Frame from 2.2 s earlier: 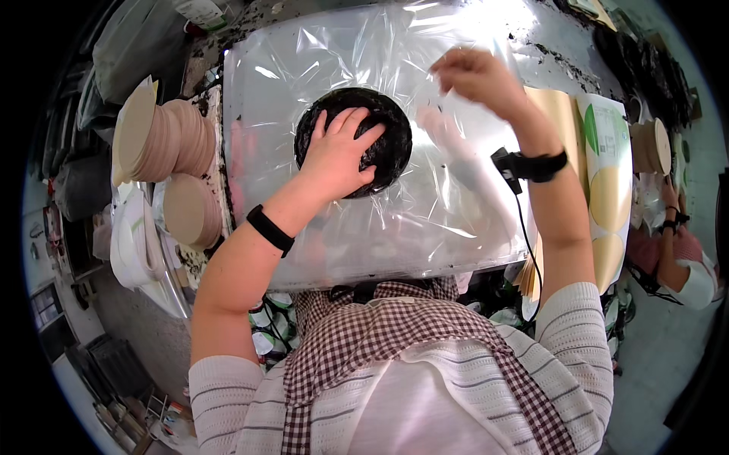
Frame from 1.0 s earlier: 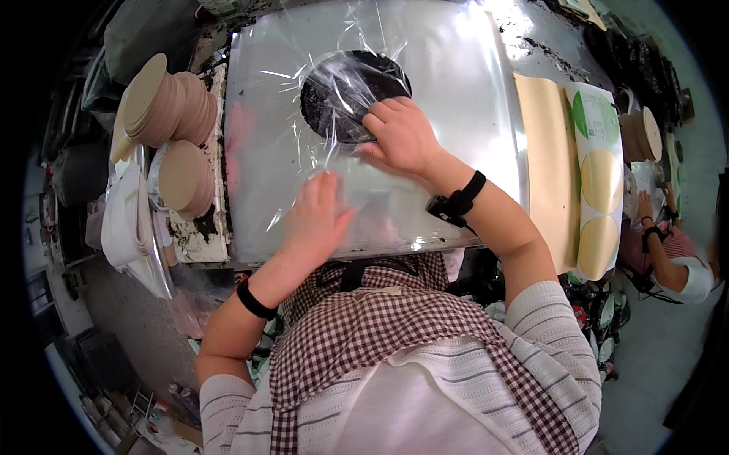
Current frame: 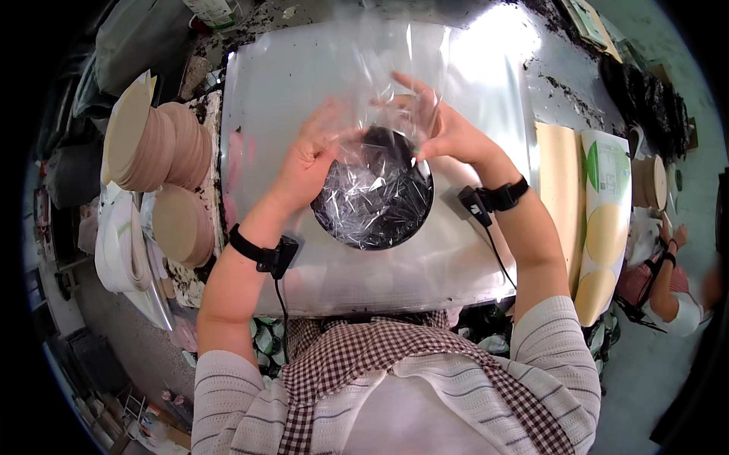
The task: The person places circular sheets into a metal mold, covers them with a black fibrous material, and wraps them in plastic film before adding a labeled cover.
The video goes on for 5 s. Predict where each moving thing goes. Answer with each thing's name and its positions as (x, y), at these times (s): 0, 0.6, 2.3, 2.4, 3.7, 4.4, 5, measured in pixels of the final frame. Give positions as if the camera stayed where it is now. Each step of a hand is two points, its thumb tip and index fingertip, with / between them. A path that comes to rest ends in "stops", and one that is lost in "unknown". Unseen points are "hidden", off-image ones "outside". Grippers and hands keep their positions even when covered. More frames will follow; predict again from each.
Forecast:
metal ring mold: (372, 189) (372, 189) (372, 189) (372, 189) (478, 185) (434, 223) (391, 152)
clear plastic film: (376, 142) (378, 181) (370, 162) (370, 162) (278, 271) hidden hidden
clear plastic film: hidden hidden hidden hidden hidden (362, 199) (371, 176)
black seaweed disc: (372, 189) (372, 189) (372, 189) (372, 189) (278, 272) hidden hidden
round green and white label: (607, 167) (607, 167) (368, 172) (365, 173) (285, 282) hidden hidden
left hand: (338, 146)/(358, 130) (370, 178)/(389, 138) (390, 179)/(392, 142) (389, 180)/(391, 142) (289, 284)/(301, 242) (286, 212)/(282, 211) (288, 264)/(295, 253)
right hand: (410, 149)/(398, 108) (403, 209)/(393, 192) (421, 186)/(404, 148) (416, 188)/(402, 145) (522, 185)/(521, 173) (471, 305)/(474, 298) (460, 297)/(455, 265)

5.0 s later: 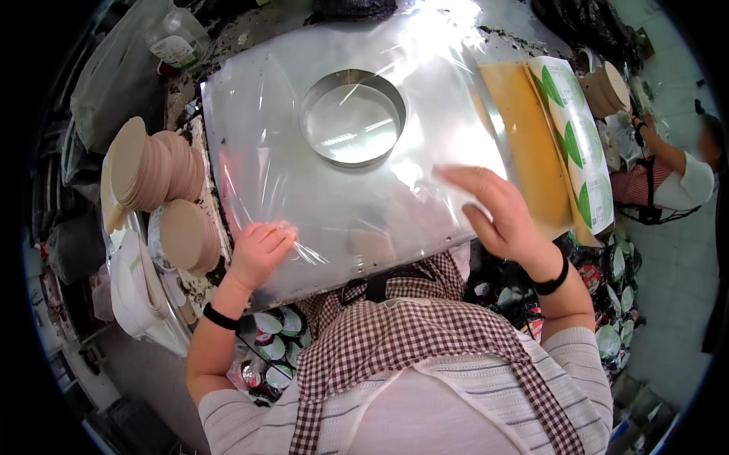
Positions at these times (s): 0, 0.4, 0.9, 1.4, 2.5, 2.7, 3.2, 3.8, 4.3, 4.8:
clear plastic film: (347, 154) (359, 142) (359, 142) (359, 142) (359, 142) (359, 142) (358, 139) (357, 126) (336, 96) (360, 95)
black seaweed disc: hidden outside outside (353, 114) hidden hidden hidden hidden hidden hidden
black seaweed disc: hidden (358, 5) (358, 5) (358, 5) (364, 124) (356, 131) (354, 129) (369, 124) stops
brown cardboard disc: (188, 235) (186, 233) (256, 153) hidden hidden hidden hidden hidden hidden hidden
left hand: (291, 248)/(294, 234) (205, 261)/(183, 241) (227, 215)/(230, 187) (353, 145)/(336, 103) (358, 141)/(352, 98) (364, 161)/(361, 110) (375, 154)/(368, 102) (358, 188)/(362, 187) (364, 170)/(354, 154) (332, 110)/(337, 87)
right hand: (452, 228)/(436, 195) (385, 10)/outside outside (398, 145)/(366, 124) (410, 155)/(376, 142) (394, 149)/(373, 130) (444, 112)/(444, 67) (400, 187)/(375, 156) (357, 126)/(364, 128) (408, 93)/(415, 75)

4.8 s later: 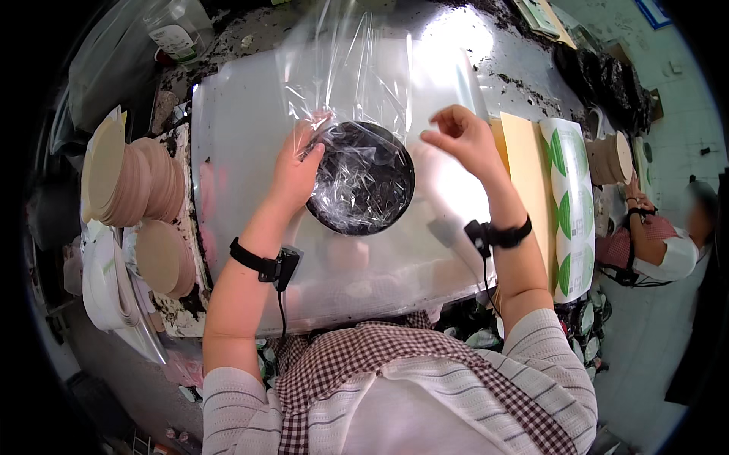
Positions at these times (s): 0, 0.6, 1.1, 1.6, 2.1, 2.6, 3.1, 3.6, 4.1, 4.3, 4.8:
metal ring mold: (360, 179) (360, 179) (360, 179) (360, 179) (360, 179) (360, 179) (360, 179) (360, 179) (360, 179) (360, 179) (334, 220)
clear plastic film: (353, 136) (364, 199) (357, 175) stops
round green and white label: (575, 274) (575, 274) (575, 274) (575, 274) (575, 274) (575, 266) (575, 254) (408, 132) (356, 173) (357, 175) (341, 178)
yellow label backing sheet: (526, 193) (526, 193) (526, 193) (572, 203) (526, 227) (520, 208) stops
sheet of round labels: (572, 212) (572, 212) (572, 212) (572, 212) (572, 212) (567, 203) (560, 193) (571, 212) stops
left hand: (321, 148)/(330, 123) (348, 175)/(360, 169) (365, 188)/(385, 147) (356, 180)/(383, 155) (359, 199)/(376, 154) (362, 190)/(374, 151) (364, 180)/(380, 135) (377, 194)/(375, 151) (382, 182)/(381, 148) (309, 168)/(310, 132) (377, 213)/(385, 177)
right hand: (405, 145)/(416, 123) (390, 205)/(368, 168) (385, 204)/(384, 183) (593, 268)/(592, 270) (552, 276)/(565, 270) (547, 274)/(559, 267) (594, 275)/(591, 276) (441, 187)/(442, 140) (358, 185)/(358, 125) (336, 191)/(329, 146) (403, 206)/(380, 204)

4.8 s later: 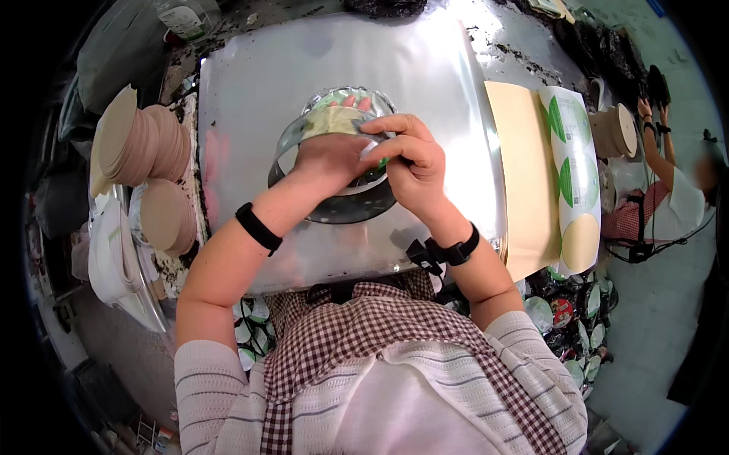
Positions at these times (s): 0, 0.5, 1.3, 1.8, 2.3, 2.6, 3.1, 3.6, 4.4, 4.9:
metal ring mold: (335, 165) (452, 158) (301, 219) (339, 138) stops
clear plastic film: (347, 127) (268, 235) hidden hidden hidden hidden hidden hidden hidden hidden
clear plastic film: hidden hidden (342, 171) (350, 146) stops
black seaweed disc: (347, 131) (271, 238) hidden hidden hidden hidden hidden hidden hidden hidden
black seaweed disc: hidden hidden hidden outside outside outside (319, 132) (332, 135) hidden hidden
black seaweed disc: hidden hidden hidden hidden hidden outside outside outside (330, 126) (330, 123)
round green and white label: (345, 131) (271, 241) hidden hidden hidden hidden hidden hidden hidden hidden
brown cardboard disc: hidden hidden hidden (167, 207) (164, 216) (312, 121) hidden hidden hidden hidden
left hand: (380, 166)/(388, 131) (278, 249)/(288, 204) (236, 158)/(233, 160) (236, 250)/(234, 229) (173, 260)/(163, 237) (277, 172)/(285, 147) (330, 164)/(317, 102) (339, 187)/(331, 117) (340, 164)/(338, 118) (306, 83)/(309, 66)
right hand: (404, 156)/(380, 149) (497, 161)/(499, 148) (357, 257)/(352, 237) (452, 219)/(445, 195) (411, 21)/outside outside (366, 158)/(344, 130) (388, 17)/outside (369, 157)/(349, 135) (361, 136)/(352, 112)

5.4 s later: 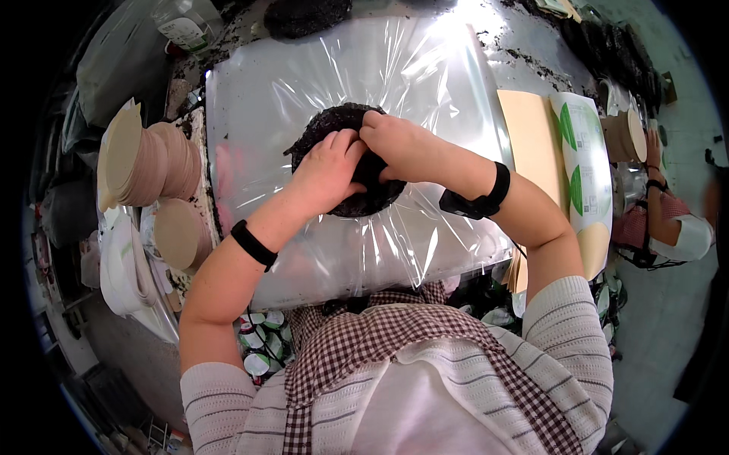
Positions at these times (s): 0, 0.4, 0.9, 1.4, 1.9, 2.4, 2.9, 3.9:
clear plastic film: (355, 165) (355, 165) (367, 176) (368, 174) (336, 149) (365, 134) (375, 154) (375, 163)
black seaweed disc: (349, 159) (355, 165) (357, 153) (358, 146) (378, 171) stops
left hand: (356, 187)/(364, 142) (362, 200)/(378, 143) (368, 188)/(380, 131) (368, 185)/(378, 124) (345, 248)/(327, 209) (331, 170)/(309, 152) (328, 157)/(347, 139) (388, 187)/(405, 145)
right hand: (388, 178)/(373, 148) (432, 98)/(454, 63) (513, 241)/(489, 223) (393, 262)/(383, 235) (366, 181)/(376, 172) (364, 158)/(381, 143) (401, 160)/(382, 133) (391, 192)/(382, 180)

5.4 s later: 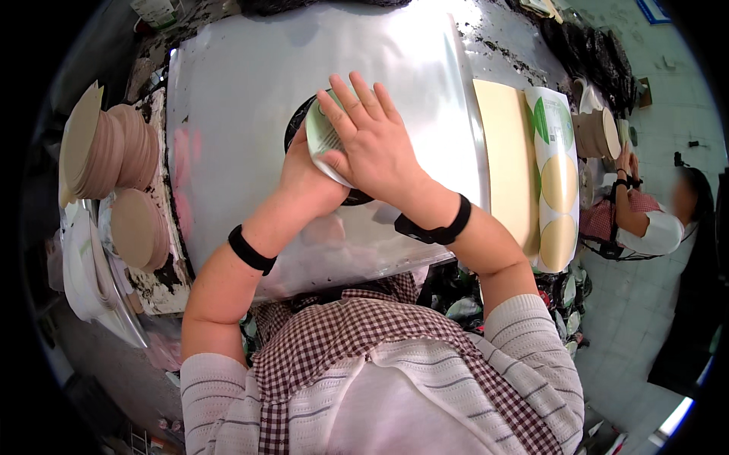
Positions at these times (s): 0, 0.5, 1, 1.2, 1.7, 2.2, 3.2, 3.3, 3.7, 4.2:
metal ring mold: (341, 149) (341, 149) (422, 177) (466, 145) (400, 170) (311, 153) (322, 140) stops
clear plastic film: hidden hidden hidden hidden (318, 171) (332, 159) (326, 146) stops
black seaweed disc: hidden hidden hidden hidden hidden hidden outside outside (322, 131) (321, 144)
round green and white label: (342, 139) (353, 146) (359, 156) (340, 156) hidden hidden hidden hidden hidden hidden
brown cardboard disc: hidden hidden hidden hidden (135, 241) (135, 241) (131, 217) (129, 190) hidden hidden
left hand: (363, 154)/(364, 124) (333, 144)/(322, 103) (433, 243)/(464, 216) (354, 162)/(376, 116) (250, 263)/(244, 254) (228, 227)/(218, 219) (117, 269)/(108, 241) (144, 240)/(138, 207) (293, 165)/(285, 128) (317, 186)/(315, 114)
right hand: (332, 155)/(331, 100) (323, 181)/(303, 145) (477, 169)/(471, 171) (497, 162)/(505, 146) (418, 192)/(413, 171) (326, 223)/(317, 204) outside outside (370, 165)/(338, 146) (326, 58)/(317, 41)

